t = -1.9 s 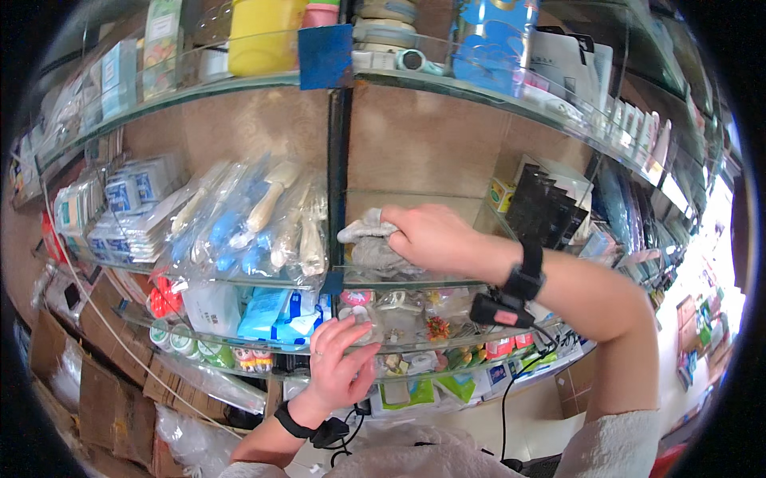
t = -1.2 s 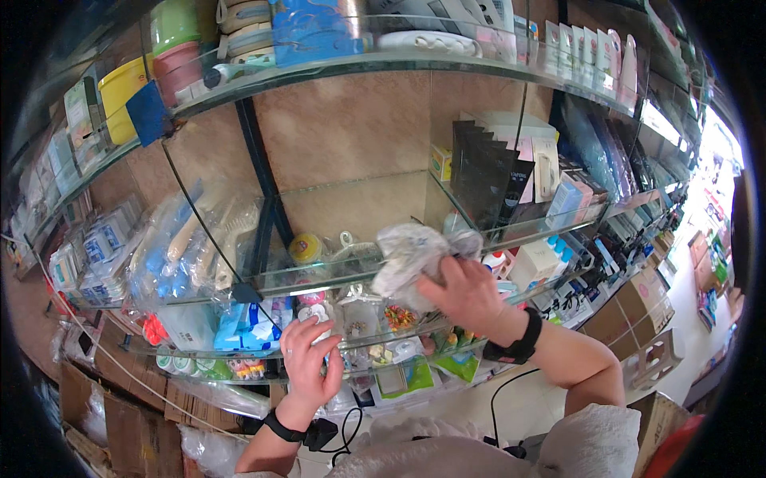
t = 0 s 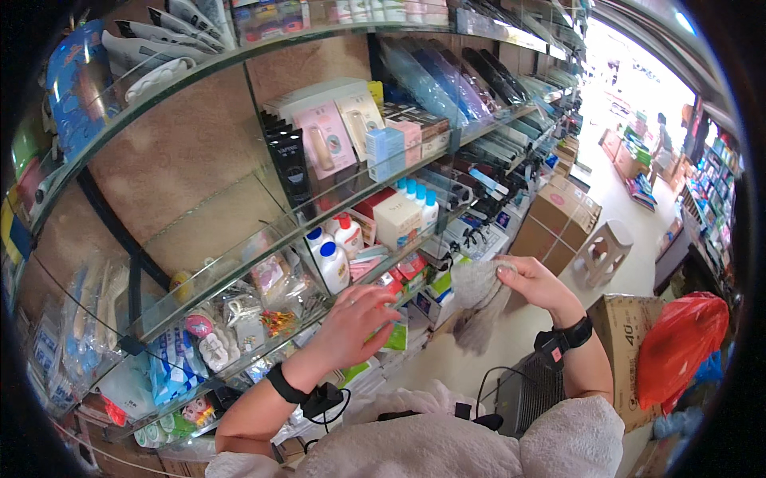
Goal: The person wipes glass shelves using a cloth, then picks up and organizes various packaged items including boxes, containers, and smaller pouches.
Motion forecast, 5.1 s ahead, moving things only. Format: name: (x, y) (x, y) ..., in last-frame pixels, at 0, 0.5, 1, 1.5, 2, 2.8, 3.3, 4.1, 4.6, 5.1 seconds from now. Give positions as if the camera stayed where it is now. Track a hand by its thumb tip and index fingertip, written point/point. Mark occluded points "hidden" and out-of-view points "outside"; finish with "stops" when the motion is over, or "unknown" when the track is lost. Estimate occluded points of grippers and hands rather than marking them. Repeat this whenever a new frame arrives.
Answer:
gray cleaning cloth: (478, 299) (467, 300) (405, 315) (408, 294) (423, 312) (348, 313) (201, 284) (108, 230) (138, 241) (94, 287)
left hand: (388, 326)/(397, 315) (459, 318)/(462, 287) (397, 285)/(405, 274) (349, 275)/(369, 276) (350, 277)/(375, 285) (323, 327)/(330, 280) (183, 270)/(169, 256) (64, 268)/(65, 253) stops
right hand: (498, 272)/(486, 276) (478, 256)/(458, 259) (425, 291)/(411, 274) (434, 254)/(433, 251) (436, 266)/(415, 258) (400, 338)/(386, 321) (190, 255)/(184, 227) (83, 195)/(85, 185) (119, 212)/(121, 215) (73, 254)/(72, 260)

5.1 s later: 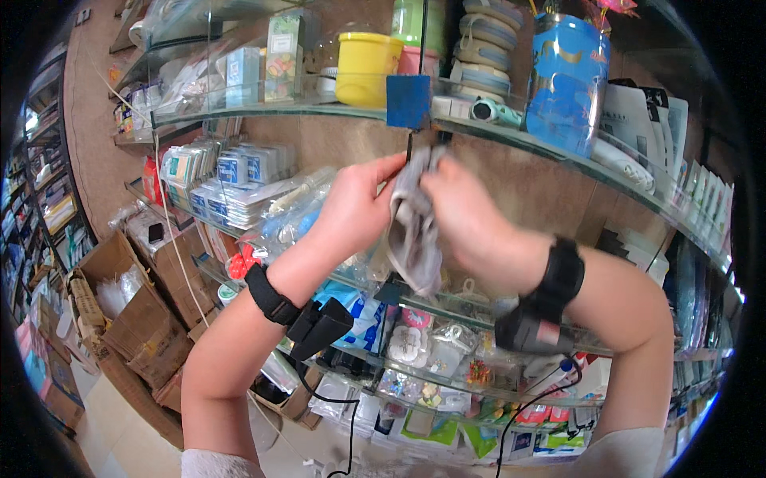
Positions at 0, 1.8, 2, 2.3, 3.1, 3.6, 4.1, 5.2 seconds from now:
gray cleaning cloth: (414, 221) (441, 183) (457, 179) (451, 212) (423, 251) (420, 202) (406, 280) (598, 167)
left hand: (404, 182)/(405, 163) (407, 180)/(409, 160) (415, 182)/(414, 161) (416, 179)/(414, 160) (416, 178)/(414, 160) (394, 187)/(414, 162) (376, 206)/(410, 163) (372, 285)/(371, 254)
right hand: (423, 177)/(409, 176) (450, 122)/(445, 115) (463, 131)/(454, 125) (443, 177)/(438, 181) (420, 235)/(421, 228) (426, 163)/(431, 153) (399, 259)/(424, 237) (581, 204)/(587, 176)

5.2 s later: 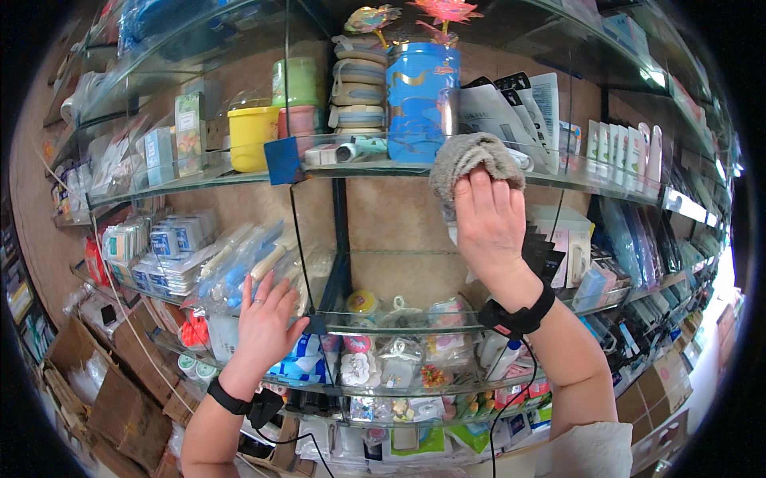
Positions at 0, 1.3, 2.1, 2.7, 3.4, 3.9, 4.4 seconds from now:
gray cleaning cloth: (472, 165) (549, 221) (504, 318) (340, 320) (405, 375) (465, 328) (537, 239)
left hand: (303, 322)/(294, 295) (418, 315)/(399, 271) (376, 353)/(372, 324) (269, 332)/(276, 313) (309, 344)/(309, 322) (469, 333)/(458, 313) (531, 215)/(519, 205)
right hand: (463, 202)/(461, 176) (540, 241)/(541, 235) (478, 335)/(497, 323) (319, 349)/(311, 338) (415, 374)/(402, 352) (474, 333)/(479, 298) (554, 235)/(552, 215)

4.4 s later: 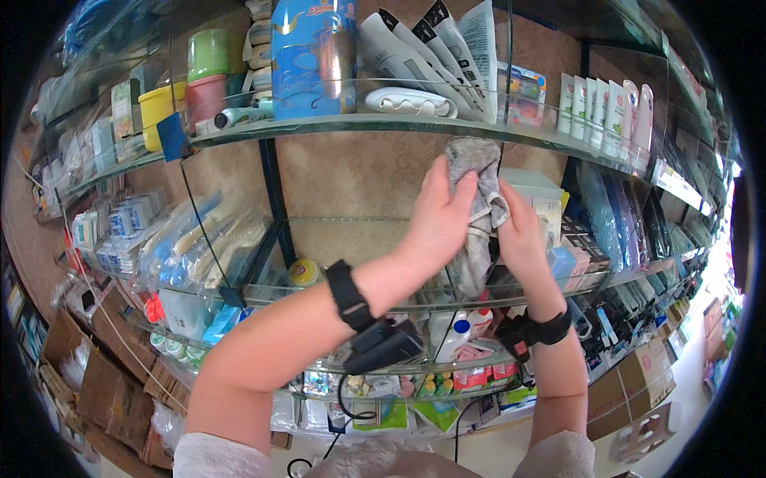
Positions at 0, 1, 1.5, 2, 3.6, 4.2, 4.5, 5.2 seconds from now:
gray cleaning cloth: (479, 206) (442, 164) (468, 217) (447, 227) (455, 255) (433, 364) (394, 377) (396, 299)
left hand: (467, 177)/(457, 164) (435, 138)/(431, 139) (463, 194)/(453, 192) (445, 200)/(437, 199) (453, 271)/(458, 257) (422, 369)/(424, 345) (385, 364)/(390, 354) (303, 306)/(296, 273)
right hand: (502, 203)/(501, 178) (487, 212)/(486, 180) (493, 200)/(487, 188) (491, 201)/(487, 193) (489, 195)/(485, 173) (439, 379)/(461, 320) (412, 360)/(410, 340) (442, 256)/(405, 243)

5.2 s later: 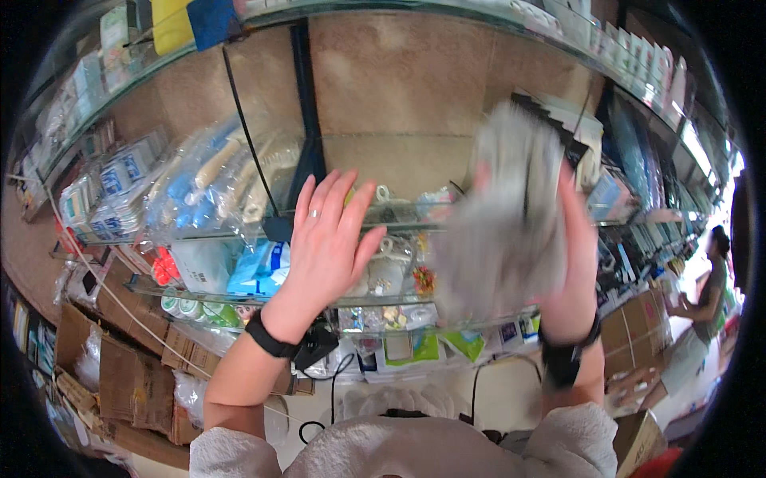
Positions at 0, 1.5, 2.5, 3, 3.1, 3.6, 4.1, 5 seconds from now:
gray cleaning cloth: (503, 215) (485, 54) (316, 65) (324, 48) (324, 46) (434, 50) (480, 53) (508, 67)
left hand: (377, 232)/(371, 191) (387, 221)/(381, 200) (388, 228)/(381, 209) (389, 228)/(386, 205) (387, 228)/(385, 205) (383, 226)/(381, 204) stops
right hand: (555, 171)/(511, 156) (507, 23)/(496, 11) (337, 27)/(316, 21) (326, 35)/(325, 11) (329, 31)/(330, 10) (452, 8)/outside (493, 8)/outside (538, 45)/(531, 26)

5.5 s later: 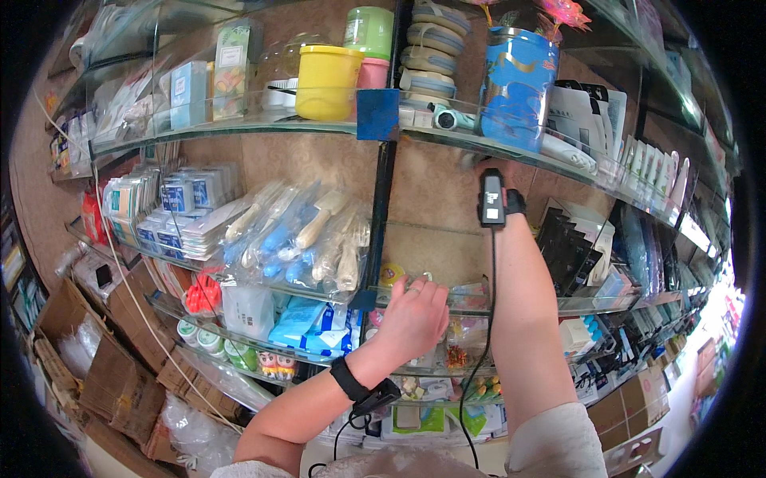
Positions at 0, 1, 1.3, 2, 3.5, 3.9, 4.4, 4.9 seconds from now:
gray cleaning cloth: (476, 160) (419, 181) (530, 192) (570, 194) (434, 189) (569, 194) (547, 296) (436, 300)
left hand: (445, 309)/(443, 292) (435, 307)/(434, 291) (432, 306)/(434, 290) (430, 303)/(429, 290) (428, 307)/(431, 291) (431, 305)/(434, 288) (429, 305)/(437, 287) (417, 309)/(425, 283)
right hand: (496, 135)/(493, 121) (446, 148)/(427, 141) (551, 175)/(541, 165) (566, 191)/(567, 173) (448, 160)/(437, 161) (580, 229)/(573, 210) (564, 318)/(570, 294) (425, 341)/(447, 313)

